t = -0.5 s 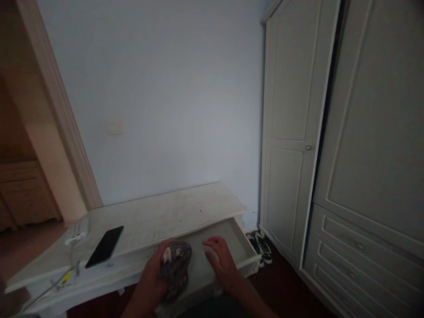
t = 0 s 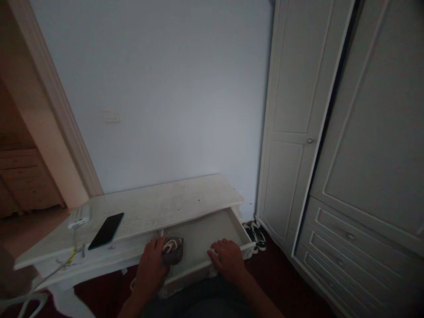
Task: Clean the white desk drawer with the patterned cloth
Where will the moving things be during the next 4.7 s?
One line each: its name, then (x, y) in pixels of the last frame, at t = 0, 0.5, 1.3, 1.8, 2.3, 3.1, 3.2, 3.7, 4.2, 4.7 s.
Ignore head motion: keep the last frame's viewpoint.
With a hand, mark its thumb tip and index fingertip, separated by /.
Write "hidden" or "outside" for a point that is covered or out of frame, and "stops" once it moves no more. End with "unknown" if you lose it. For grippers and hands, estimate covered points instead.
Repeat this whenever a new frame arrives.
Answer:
grey patterned cloth: (172, 251) (170, 251) (174, 260) (208, 258) (165, 271) (160, 266) (159, 265) (156, 262) (189, 272) (168, 290)
left hand: (160, 259)/(167, 240) (170, 252)/(169, 240) (176, 263)/(179, 249) (206, 266)/(210, 249) (165, 272)/(167, 257) unknown
right hand: (209, 252)/(212, 252) (210, 252)/(213, 255) (212, 253)/(214, 258) (230, 241)/(226, 230) (231, 241)/(230, 247) stops

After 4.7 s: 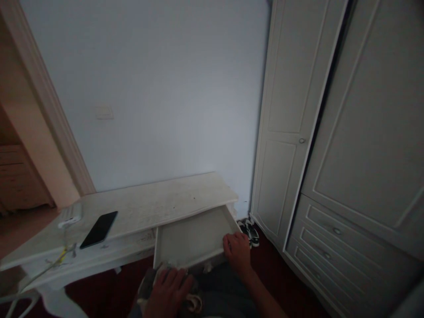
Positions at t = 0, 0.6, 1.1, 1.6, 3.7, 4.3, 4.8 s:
grey patterned cloth: (162, 284) (162, 284) (183, 271) (209, 256) hidden (216, 252) (225, 248)
white desk drawer: (195, 240) (195, 240) (195, 240) (195, 240) (197, 230) stops
left hand: (182, 288)/(191, 278) (190, 289)/(193, 280) (211, 279)/(211, 274) (216, 259)/(205, 226) (199, 248)/(196, 244) (198, 249)/(196, 243) (198, 250)/(198, 242)

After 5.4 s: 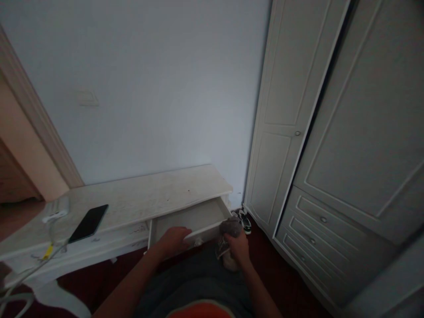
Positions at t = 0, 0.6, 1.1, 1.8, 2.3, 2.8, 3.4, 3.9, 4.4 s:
grey patterned cloth: (230, 232) (216, 232) (213, 235) (213, 240) (231, 236) (234, 235) (207, 242) (204, 245) (206, 242)
right hand: (227, 233)/(232, 226) (211, 237)/(219, 229) (210, 240)/(217, 230) (212, 247)/(215, 234) (228, 238)/(231, 234) (229, 235)/(232, 233) (207, 248)/(211, 236) (206, 251)/(211, 233) (205, 248)/(210, 232)

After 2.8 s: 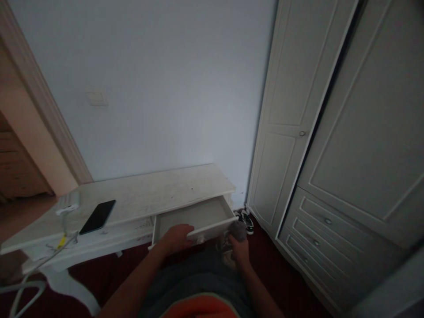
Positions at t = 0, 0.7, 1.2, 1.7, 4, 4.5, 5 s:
grey patterned cloth: (236, 234) (210, 240) (206, 243) (208, 240) (209, 235) (207, 235) (182, 237)
left hand: (190, 244)/(194, 230) (190, 243)/(194, 232) (192, 243)/(194, 232) (193, 242)/(194, 234) (194, 241)/(194, 235) (196, 237)/(194, 236) (175, 246)/(177, 243)
right hand: (232, 234)/(234, 232) (209, 246)/(214, 235) (208, 249)/(214, 232) (207, 246)/(213, 231) (206, 240)/(213, 233) (207, 240)/(213, 234) (190, 242)/(190, 233)

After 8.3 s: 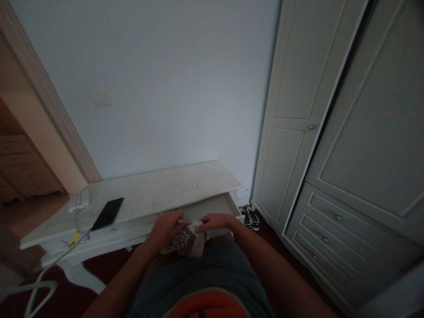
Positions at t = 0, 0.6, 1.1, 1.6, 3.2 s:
grey patterned cloth: (187, 239) (188, 240) (191, 239) (189, 237) (185, 229)
left hand: (186, 220)/(182, 223) (188, 235)/(186, 234) (187, 221)/(187, 222) (187, 247)/(184, 229) (185, 232)/(179, 225)
right hand: (196, 232)/(200, 232) (194, 236)/(202, 233) (195, 232)/(201, 231) (201, 224)/(199, 225) (200, 226)/(201, 228)

